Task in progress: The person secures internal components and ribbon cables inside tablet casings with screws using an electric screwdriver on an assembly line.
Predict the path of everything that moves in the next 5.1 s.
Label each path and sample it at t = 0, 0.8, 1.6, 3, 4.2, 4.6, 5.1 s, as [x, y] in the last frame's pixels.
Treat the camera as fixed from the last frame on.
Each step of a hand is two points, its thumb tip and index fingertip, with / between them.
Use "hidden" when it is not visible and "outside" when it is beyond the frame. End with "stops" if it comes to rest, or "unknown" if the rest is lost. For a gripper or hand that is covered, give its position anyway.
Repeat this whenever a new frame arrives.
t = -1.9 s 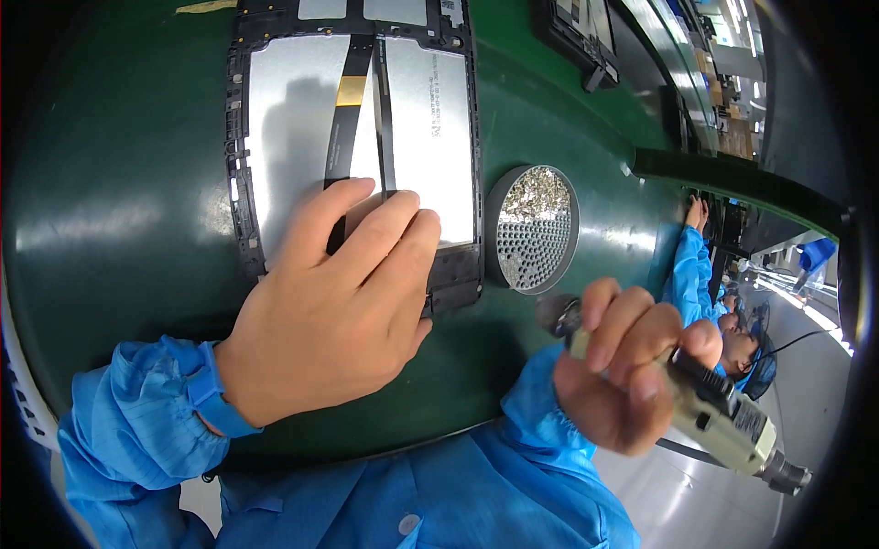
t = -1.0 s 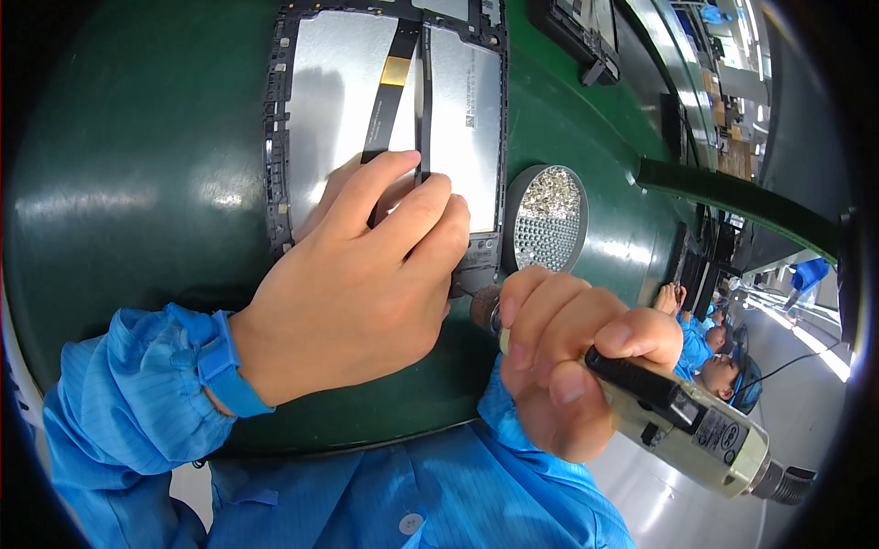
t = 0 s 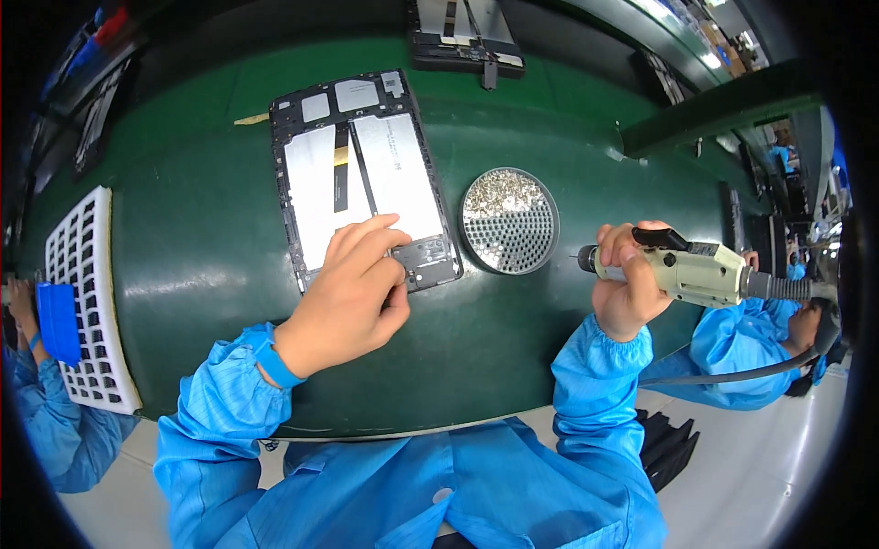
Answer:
pale green electric screwdriver: [680, 270] [674, 267] [663, 266] [682, 256] [681, 258] [683, 263] [645, 246]
open tablet casing with ribbon cables: [360, 185] [381, 182] [307, 69] [238, 70] stops
open tablet casing with ribbon cables: [463, 27] [463, 27] [463, 27] [388, 231] [385, 226] [383, 218] [376, 202]
left hand: [396, 288]/[394, 277] [394, 296]/[397, 278] [289, 151]/[325, 106] [348, 332]/[358, 271] [415, 340]/[430, 321] [413, 331]/[424, 315] [423, 324]/[444, 304]
right hand: [629, 249]/[649, 221] [622, 252]/[637, 221] [617, 252]/[636, 225] [639, 244]/[653, 218] [632, 244]/[645, 218] [637, 245]/[650, 220] [579, 240]/[605, 194]

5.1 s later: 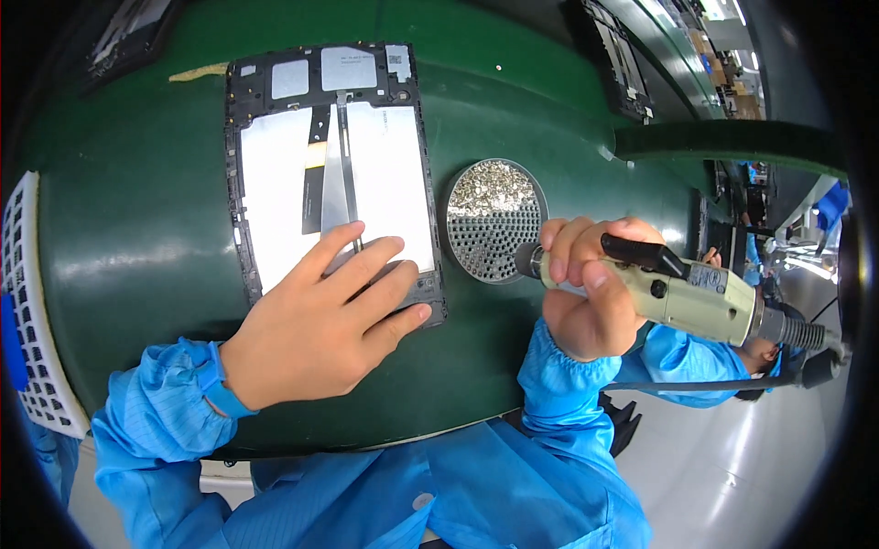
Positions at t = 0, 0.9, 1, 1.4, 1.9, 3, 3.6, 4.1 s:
pale green electric screwdriver: [666, 294] [649, 266] [649, 268] [639, 351] [622, 344] [661, 283] [653, 290] [582, 394]
left hand: [386, 335]/[412, 314] [412, 323]/[436, 308] [412, 321]/[436, 306] [411, 323]/[434, 305] [411, 323]/[432, 305] [404, 324]/[431, 309] [398, 334]/[408, 318] [388, 326]/[382, 321]
right hand: [593, 271]/[631, 220] [579, 256]/[611, 204] [595, 266]/[631, 209] [573, 360]/[606, 300] [555, 356]/[586, 295] [607, 270]/[637, 224] [602, 278]/[638, 233] [501, 393]/[545, 329]

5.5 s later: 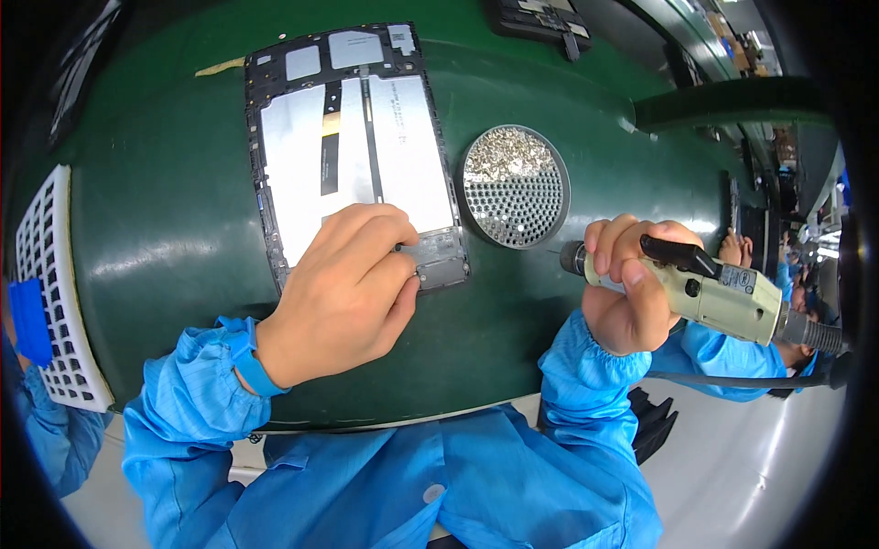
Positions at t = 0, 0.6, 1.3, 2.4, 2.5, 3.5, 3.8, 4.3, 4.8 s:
pale green electric screwdriver: [691, 288] [686, 294] [682, 287] [689, 274] [691, 265] [673, 247] [668, 239] [667, 239] [688, 237]
open tablet casing with ribbon cables: [353, 158] [376, 155] [372, 151] [373, 159] [369, 157] outside outside stops
open tablet casing with ribbon cables: [540, 16] [540, 16] [540, 16] [540, 16] [540, 16] [540, 16] outside outside [360, 200]
left hand: [396, 285]/[402, 277] [385, 293]/[415, 264] [380, 297]/[394, 279] [370, 309]/[392, 282] [369, 308]/[395, 279] [270, 43]/[271, 7] [363, 21]/outside [290, 58]/[332, 0] [319, 319]/[346, 248]
right hand: [632, 268]/[666, 222] [623, 273]/[659, 233] [616, 267]/[654, 228] [626, 254]/[652, 217] [634, 247]/[657, 212] [630, 229]/[653, 203] [624, 219]/[654, 201] [624, 223]/[653, 200] [640, 214]/[657, 189]

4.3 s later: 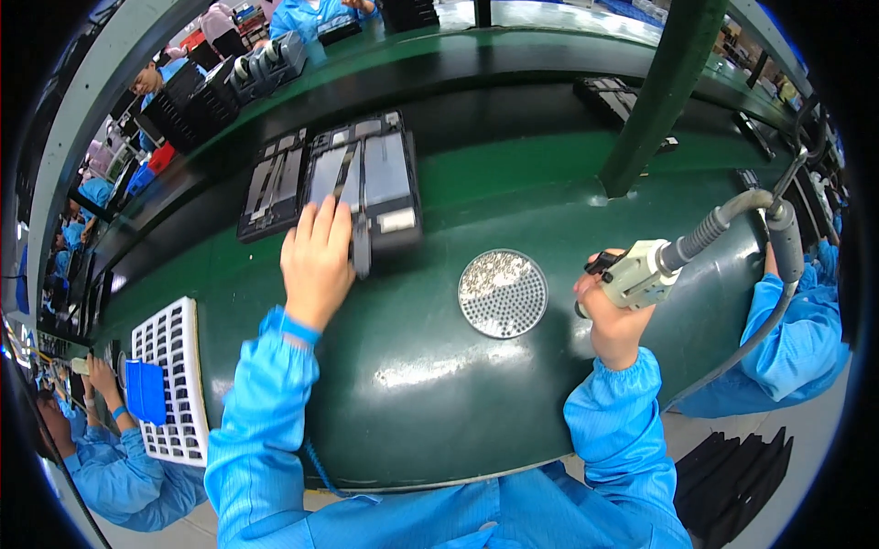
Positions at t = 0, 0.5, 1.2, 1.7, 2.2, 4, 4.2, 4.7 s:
pale green electric screwdriver: [632, 279] [636, 268] [632, 272] [635, 270] [632, 272] [597, 262] [533, 283] [520, 282]
open tablet casing with ribbon cables: [361, 185] [371, 325] [380, 327] [383, 322] [380, 321] [399, 295] [405, 300] [414, 309]
left hand: [335, 245]/[344, 206] [382, 409]/[391, 357] [380, 415]/[390, 379] [405, 419]/[401, 399] [408, 413]/[417, 384] [439, 380]/[457, 363] [440, 379]/[460, 362] [449, 380]/[463, 364]
right hand: [586, 285]/[606, 253] [587, 272]/[595, 245] [584, 278]/[594, 248] [587, 275]/[594, 246] [585, 277]/[591, 248] [555, 268]/[567, 216] [506, 296]/[517, 252] [500, 298]/[507, 256]

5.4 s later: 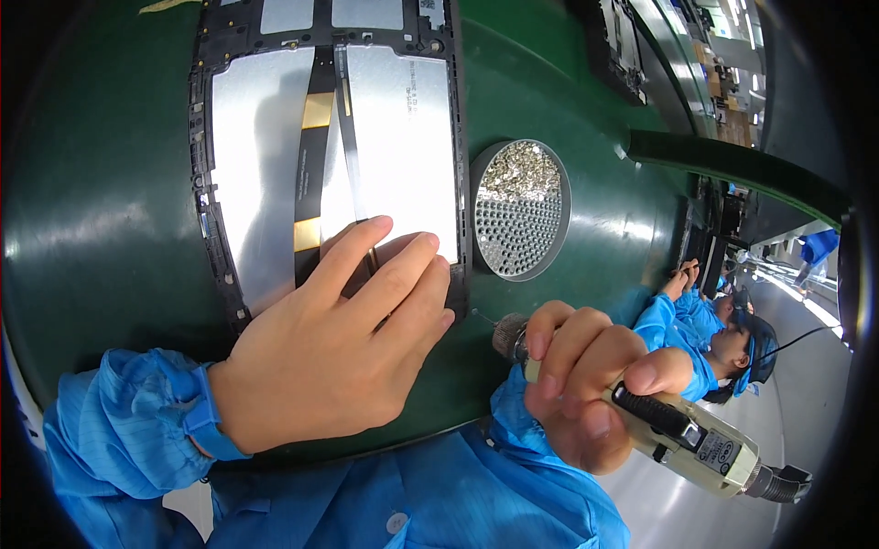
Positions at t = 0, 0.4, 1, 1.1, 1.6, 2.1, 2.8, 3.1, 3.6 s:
pale green electric screwdriver: [663, 423] [654, 408] [690, 388] [692, 341] [676, 303] [693, 351] [622, 470] [619, 487] [690, 406]
open tablet casing with ribbon cables: [330, 154] [339, 154] [331, 152] [331, 149] [333, 146] [329, 157] [305, 171] [299, 164] [310, 173]
left hand: [409, 341]/[429, 313] [415, 337]/[431, 309] [409, 339]/[428, 312] [406, 339]/[428, 312] [404, 335]/[427, 311] [396, 351]/[408, 327] [401, 354]/[408, 298] [395, 360]/[398, 327] [376, 346]/[385, 327]
right hand: [594, 428]/[646, 379] [583, 410]/[629, 358] [636, 373]/[692, 318] [655, 327]/[704, 265] [604, 281]/[654, 221] [648, 342]/[702, 274] [531, 455]/[592, 408] [503, 449]/[573, 417] [638, 388]/[694, 347]

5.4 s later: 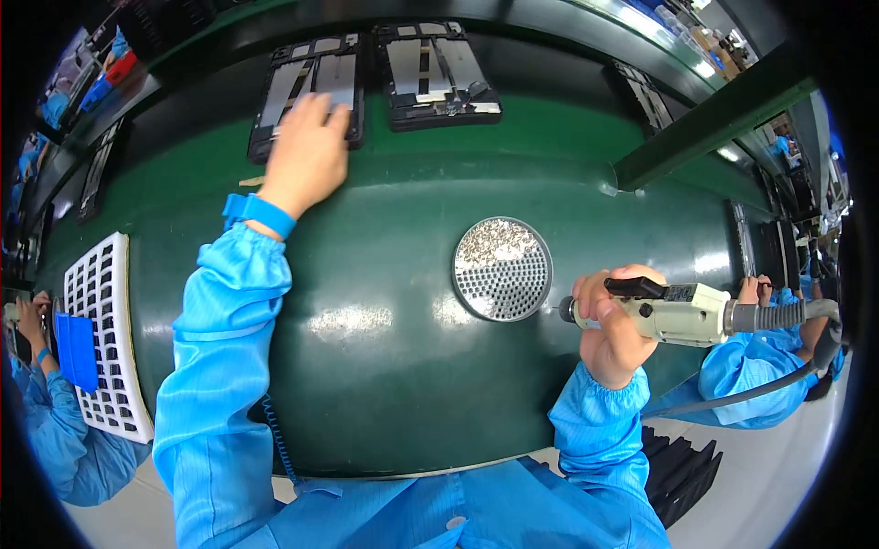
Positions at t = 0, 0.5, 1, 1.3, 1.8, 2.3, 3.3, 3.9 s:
pale green electric screwdriver: [666, 314] [673, 314] [671, 305] [673, 293] [673, 300] [666, 303] [663, 311] [593, 289]
open tablet casing with ribbon cables: [310, 96] [279, 104] [279, 104] [279, 104] [279, 104] [279, 104] [279, 104] hidden
open tablet casing with ribbon cables: [435, 77] [436, 61] [382, 260] [383, 321] [386, 322] [380, 303] [376, 288] [379, 268]
left hand: [333, 142]/[341, 103] [399, 102]/[420, 67] [319, 323]/[342, 267] [360, 388]/[370, 337] [421, 382]/[428, 366] [428, 399]/[433, 387] [418, 402]/[431, 385] [434, 382]/[450, 365]
right hand: [603, 305]/[623, 270] [611, 305]/[632, 269] [613, 300]/[630, 265] [613, 287]/[628, 256] [617, 293]/[628, 259] [618, 293]/[629, 259] [622, 303]/[635, 258] [538, 296]/[564, 251]

